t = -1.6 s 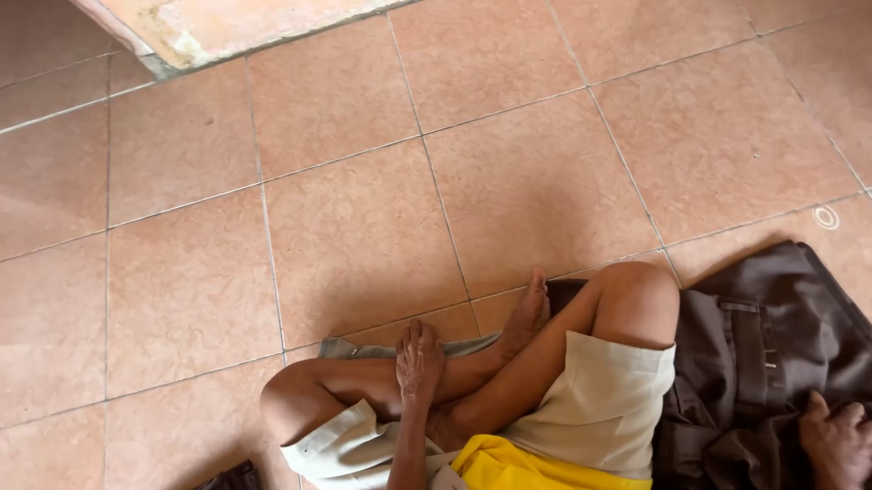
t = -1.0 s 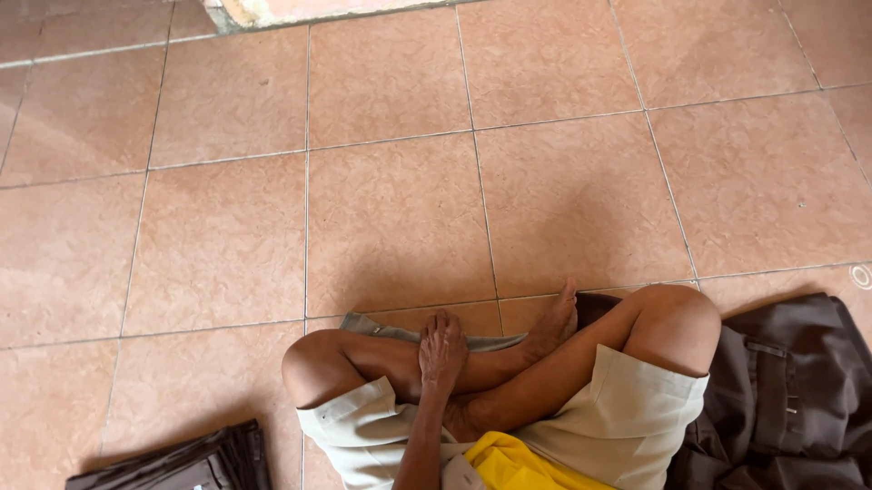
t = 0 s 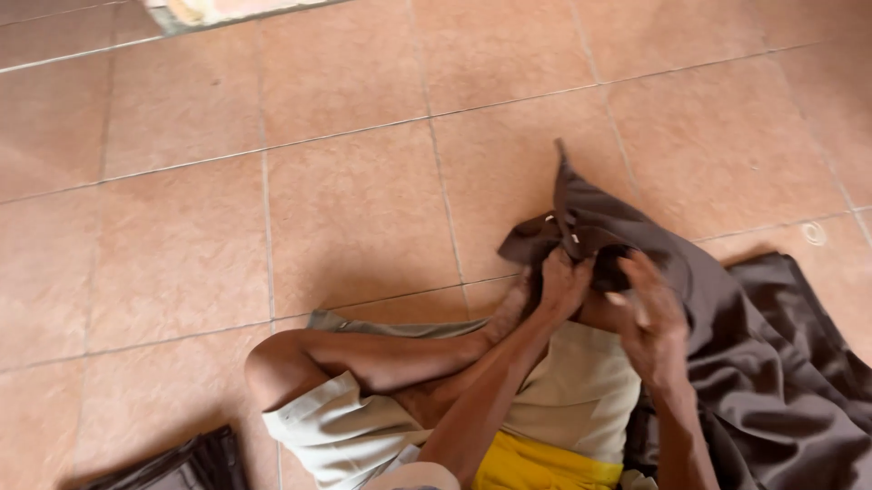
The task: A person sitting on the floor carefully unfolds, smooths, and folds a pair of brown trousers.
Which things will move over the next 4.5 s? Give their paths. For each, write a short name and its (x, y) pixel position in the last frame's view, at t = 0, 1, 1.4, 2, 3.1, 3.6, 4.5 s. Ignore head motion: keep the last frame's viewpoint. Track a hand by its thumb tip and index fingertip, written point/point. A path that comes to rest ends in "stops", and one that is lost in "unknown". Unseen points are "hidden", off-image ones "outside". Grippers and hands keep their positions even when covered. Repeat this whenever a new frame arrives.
brown trousers: (668, 293) (549, 233) (502, 293) (473, 292) (546, 278) (513, 179) (466, 235)
left hand: (595, 257)/(586, 262) (387, 251)/(379, 228) (414, 363)/(417, 356) (326, 358)/(313, 327) (494, 298)/(458, 245) (356, 238)/(317, 213) (459, 305)/(416, 267)
right hand: (616, 301)/(627, 266) (641, 247)/(639, 241) (604, 364)/(644, 325) (728, 269)/(716, 281) (686, 331)/(685, 307) (655, 200)/(643, 172) (583, 229)/(582, 220)

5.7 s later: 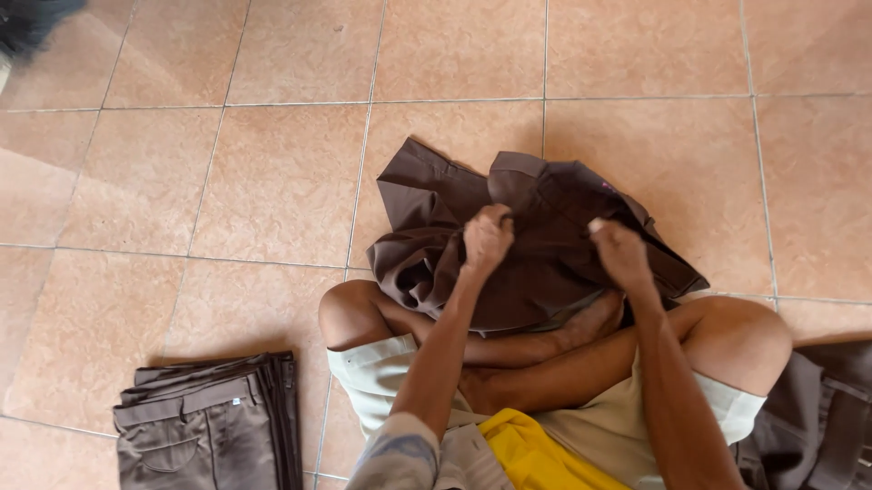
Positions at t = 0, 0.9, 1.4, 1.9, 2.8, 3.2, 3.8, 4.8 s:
brown trousers: (525, 245) (524, 256) (516, 253) (512, 252) (472, 216) (501, 242) (497, 247) (474, 237)
left hand: (510, 223)/(509, 214) (555, 342)/(568, 323) (606, 318)/(619, 272) (597, 291)/(597, 268) (448, 125)/(437, 133) (571, 215)/(560, 200) (572, 250)/(576, 240) (561, 260)/(552, 232)
right hand: (597, 230)/(591, 227) (622, 284)/(623, 247) (614, 324)/(610, 290) (605, 316)/(611, 279) (602, 267)/(590, 253) (616, 264)/(608, 267) (604, 286)/(601, 264) (579, 255)/(576, 240)

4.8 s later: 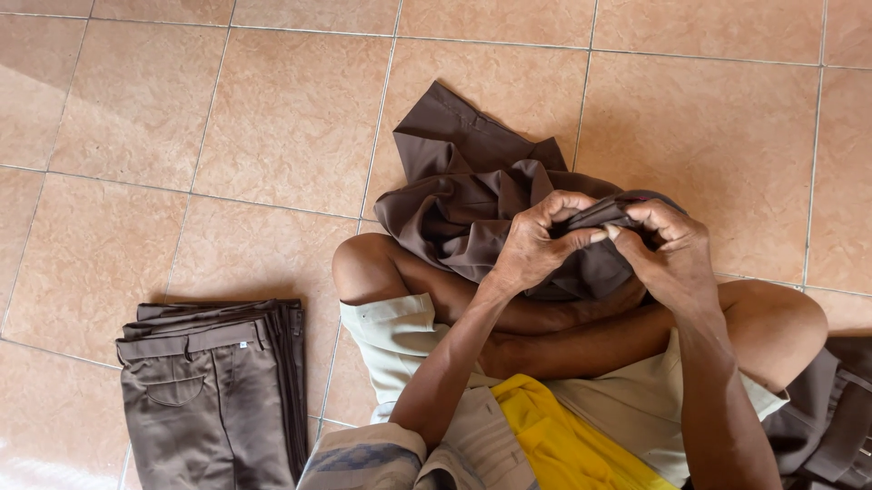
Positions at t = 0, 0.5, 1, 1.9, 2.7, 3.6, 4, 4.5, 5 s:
brown trousers: (504, 204) (499, 187) (586, 126) (589, 146) (564, 157) (552, 149) (541, 150) (519, 156) (501, 152)
left hand: (599, 238)/(594, 206) (638, 135)/(635, 118) (429, 109)/(413, 122) (377, 133)/(362, 150) (341, 140)/(327, 156) (345, 190)/(325, 194) (519, 229)/(528, 209) (467, 232)/(478, 219) (442, 210)/(453, 202)
right hand: (618, 233)/(618, 216) (504, 287)/(507, 269) (691, 178)/(743, 117) (607, 202)/(608, 162) (597, 219)/(600, 204) (567, 219)/(566, 220) (556, 226)/(557, 215) (645, 205)/(669, 188) (662, 170)/(681, 170)

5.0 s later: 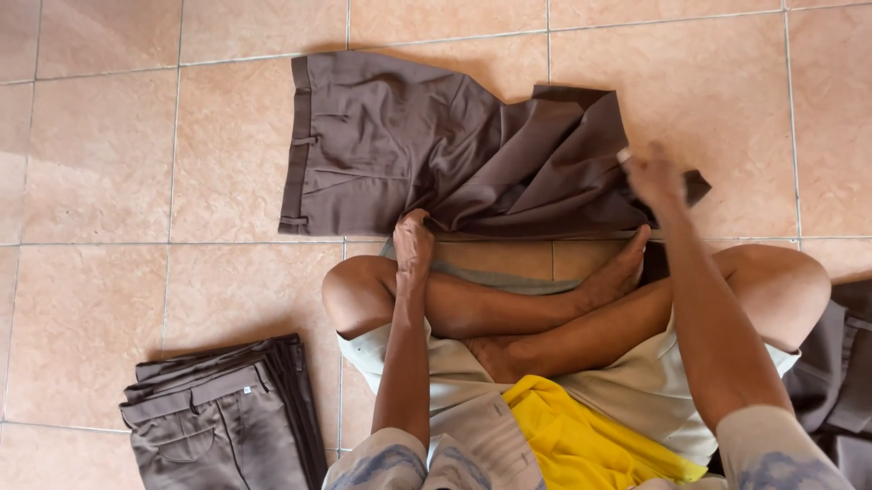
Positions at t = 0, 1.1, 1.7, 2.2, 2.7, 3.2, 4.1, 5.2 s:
brown trousers: (470, 157) (471, 155) (443, 169) (428, 158) (480, 163) (479, 167) (491, 159) (491, 168)
left hand: (419, 224)/(428, 214) (535, 271)/(526, 234) (511, 201)/(504, 188) (415, 209)/(396, 181) (424, 218)/(395, 190) (464, 173)/(457, 145) (486, 222)/(448, 183) (486, 201)/(454, 162)
right hand: (633, 152)/(652, 149) (626, 221)/(650, 211) (563, 200)/(562, 184) (568, 267)/(551, 250) (689, 209)/(702, 176) (644, 206)/(655, 198) (731, 139)/(786, 117) (631, 185)/(654, 152)

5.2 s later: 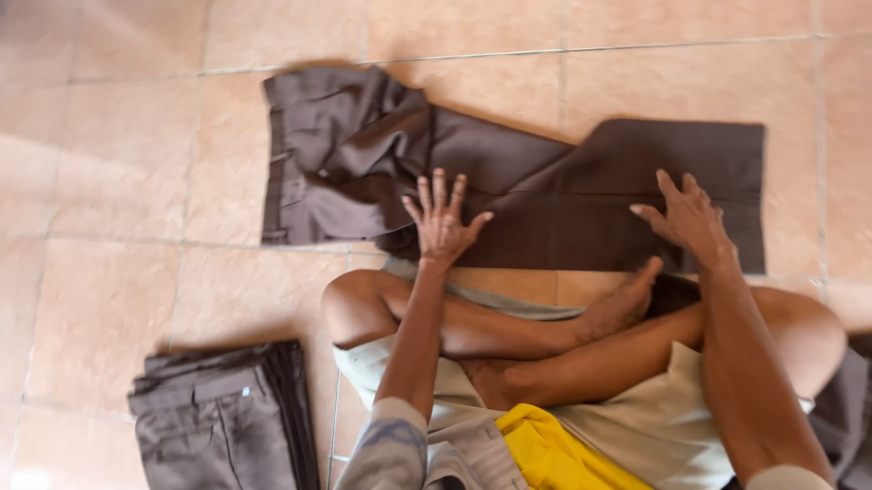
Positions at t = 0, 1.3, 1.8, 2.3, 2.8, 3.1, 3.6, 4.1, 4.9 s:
brown trousers: (497, 184) (463, 188) (471, 182) (469, 185) (462, 184) (478, 174) (478, 152) (496, 168) (515, 173)
left hand: (490, 217)/(459, 177) (337, 217)/(335, 226) (515, 251)/(510, 225) (370, 205)/(378, 213) (386, 177)/(380, 185) (562, 253)/(557, 244) (538, 176)/(538, 193) (416, 182)/(423, 187) (473, 241)/(479, 235)
right hand: (643, 208)/(670, 174) (636, 227)/(653, 184) (631, 222)/(651, 177) (629, 233)/(648, 182) (627, 230)/(648, 186) (645, 206)/(640, 193) (564, 229)/(591, 220) (672, 146)/(672, 148) (568, 190)/(532, 214)

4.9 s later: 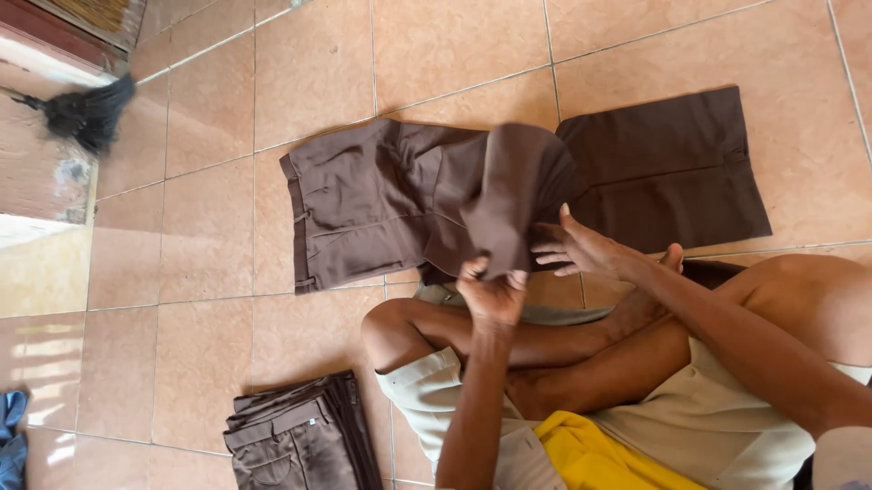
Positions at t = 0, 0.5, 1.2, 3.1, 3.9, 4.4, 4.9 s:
brown trousers: (511, 191) (506, 192) (479, 201) (509, 198) (494, 188) (470, 204) (477, 194)
left hand: (481, 261)/(487, 253) (488, 261)/(507, 256) (485, 239)/(515, 239) (457, 252)/(436, 257) (475, 223)/(458, 204) (424, 246)/(403, 231) (515, 249)/(502, 226)
right hand: (560, 198)/(538, 225) (566, 200)/(552, 226) (546, 199)/(538, 203) unknown

